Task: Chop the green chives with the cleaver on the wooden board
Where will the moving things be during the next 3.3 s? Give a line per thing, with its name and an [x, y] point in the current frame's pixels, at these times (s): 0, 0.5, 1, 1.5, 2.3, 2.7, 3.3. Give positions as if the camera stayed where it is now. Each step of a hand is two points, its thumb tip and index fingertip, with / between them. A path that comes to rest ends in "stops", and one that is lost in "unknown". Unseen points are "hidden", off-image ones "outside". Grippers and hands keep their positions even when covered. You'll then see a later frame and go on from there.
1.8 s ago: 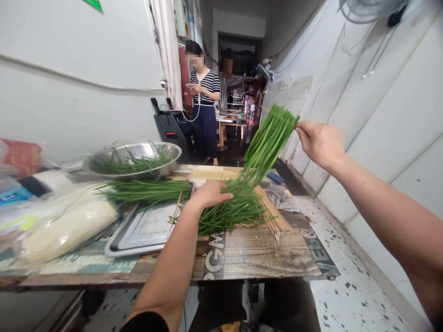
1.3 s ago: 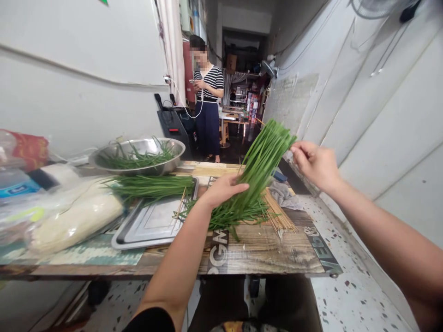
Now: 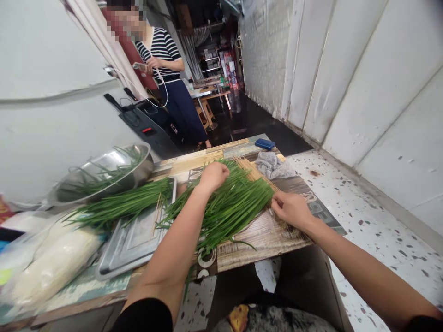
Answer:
skewered bunch of green chives: [238, 208] [239, 207] [239, 206] [232, 198] stops
left hand: [227, 174]/[229, 174] [232, 173]/[232, 172] [229, 172]/[232, 170] [235, 164]/[236, 167] [236, 165]/[238, 169] [237, 165]/[239, 169] [240, 167]/[243, 169]
right hand: [274, 200]/[276, 205] [274, 200]/[275, 204] [273, 199]/[275, 203] [261, 183]/[260, 187] stops

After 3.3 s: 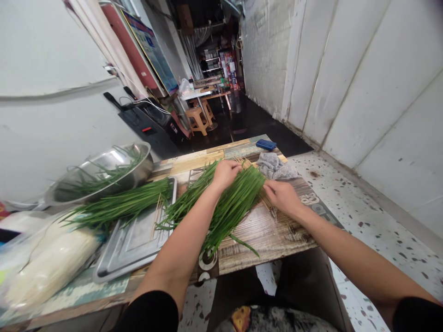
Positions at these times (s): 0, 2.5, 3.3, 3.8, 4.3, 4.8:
skewered bunch of green chives: [237, 200] [206, 67] [125, 187] [134, 195] [129, 198] [125, 201]
pile of loose green chives: [192, 196] [192, 196] [192, 196] [192, 196] [192, 196] [207, 199]
left hand: [242, 168]/[245, 170] [170, 176]/[131, 136] [95, 205]/[99, 199] [104, 213]/[104, 204] [164, 200]/[166, 169] [228, 204]/[219, 180]
right hand: [265, 187]/[263, 190] [231, 74]/[242, 76] [156, 177]/[156, 184] [159, 190]/[162, 198] [210, 208]/[220, 211] [234, 198]/[233, 201]

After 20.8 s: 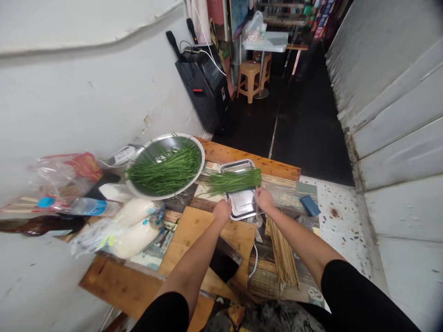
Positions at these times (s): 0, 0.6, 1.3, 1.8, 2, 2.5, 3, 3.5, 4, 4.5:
skewered bunch of green chives: [235, 180] [241, 180] [179, 266] [195, 261] [197, 260] [196, 264] [197, 264] [197, 264] [203, 258] [208, 249]
dark steel cleaver: [226, 260] [226, 260] [220, 251] [271, 253] [236, 231] [220, 234] [221, 238] [211, 228] [211, 239] [201, 272]
left hand: [231, 199]/[226, 204] [238, 188]/[226, 171] [188, 262]/[179, 244] [218, 244]/[201, 230] [224, 245]/[209, 229] [221, 241]/[213, 228] [220, 240]/[214, 229] [221, 243]/[214, 229] [204, 275]/[187, 259] [202, 277]/[194, 265]
right hand: [258, 193]/[256, 194] [244, 207]/[242, 210] [240, 283]/[232, 261] [284, 273]/[280, 259] [255, 257]/[257, 252] [239, 252]/[242, 253] [238, 254]/[242, 255] [227, 246]/[230, 245] [231, 262]/[236, 261] [225, 292]/[227, 288]

